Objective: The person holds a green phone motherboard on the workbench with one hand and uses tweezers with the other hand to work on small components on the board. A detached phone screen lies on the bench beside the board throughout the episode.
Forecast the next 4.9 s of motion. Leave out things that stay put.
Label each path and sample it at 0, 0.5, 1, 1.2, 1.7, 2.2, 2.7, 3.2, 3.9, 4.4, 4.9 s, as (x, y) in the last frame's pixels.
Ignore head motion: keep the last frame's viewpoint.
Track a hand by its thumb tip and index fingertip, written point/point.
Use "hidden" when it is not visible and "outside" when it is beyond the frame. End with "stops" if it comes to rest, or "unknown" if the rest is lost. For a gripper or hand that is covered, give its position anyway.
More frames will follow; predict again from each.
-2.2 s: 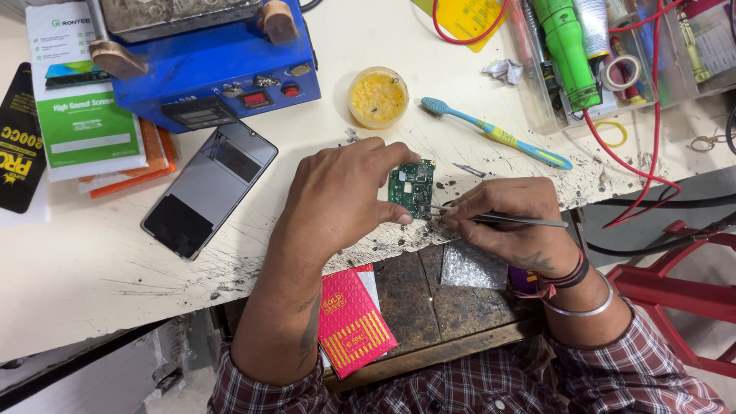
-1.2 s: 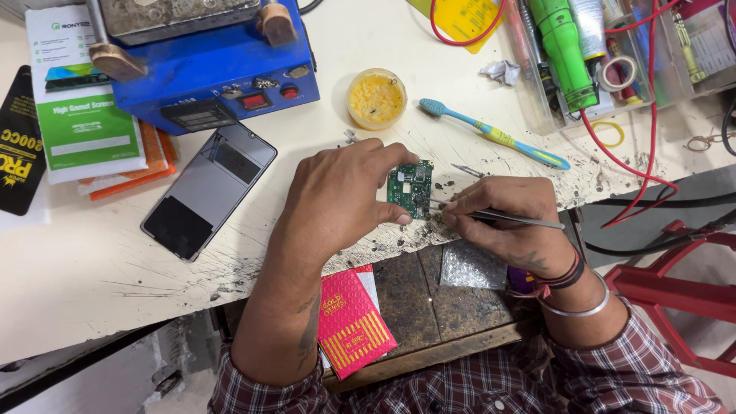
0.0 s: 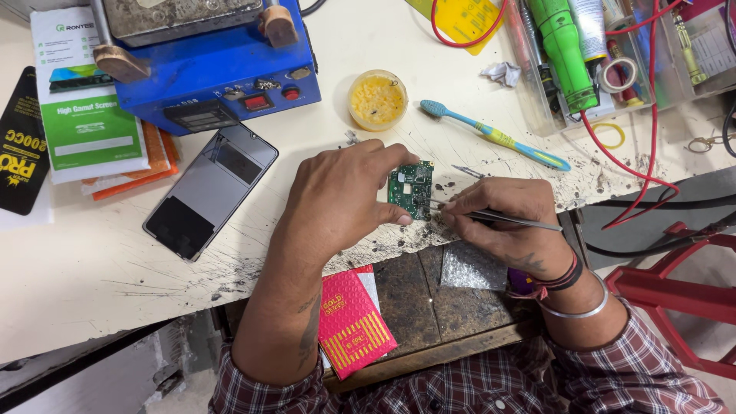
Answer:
metal tweezers: (497, 217) (497, 216) (499, 216) (497, 217) (499, 214) (498, 215) (498, 216) (497, 212) (495, 203) stops
left hand: (407, 226)/(406, 164) (408, 226)/(407, 164) (407, 225)/(406, 162) (407, 225)/(406, 163) (408, 225)/(406, 161) (408, 225)/(406, 162) (407, 225)/(404, 163) (409, 211)/(409, 146) (416, 399)/(497, 379) (404, 390)/(479, 346) (389, 395)/(477, 373)
right hand: (454, 222)/(458, 216) (454, 222)/(458, 216) (455, 223)/(461, 217) (455, 224)/(462, 218) (455, 222)/(460, 216) (455, 221)/(459, 215) (454, 221)/(459, 214) (455, 217)/(458, 211) (455, 207)/(453, 199) stops

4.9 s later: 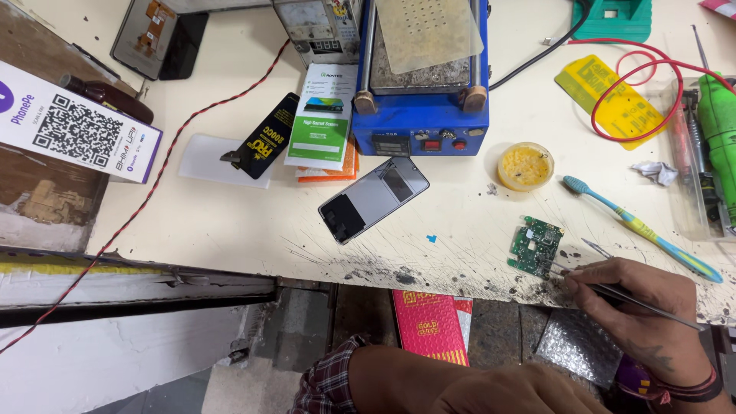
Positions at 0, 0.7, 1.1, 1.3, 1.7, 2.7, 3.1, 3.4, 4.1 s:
left hand: outside (564, 303)/(562, 266) (520, 284)/(541, 233) (521, 287)/(541, 230) (523, 285)/(540, 224) stops
right hand: (579, 290)/(577, 279) (580, 292)/(579, 283) (580, 294)/(582, 287) (576, 296)/(584, 292) (579, 298)/(587, 294) (577, 295)/(586, 291) stops

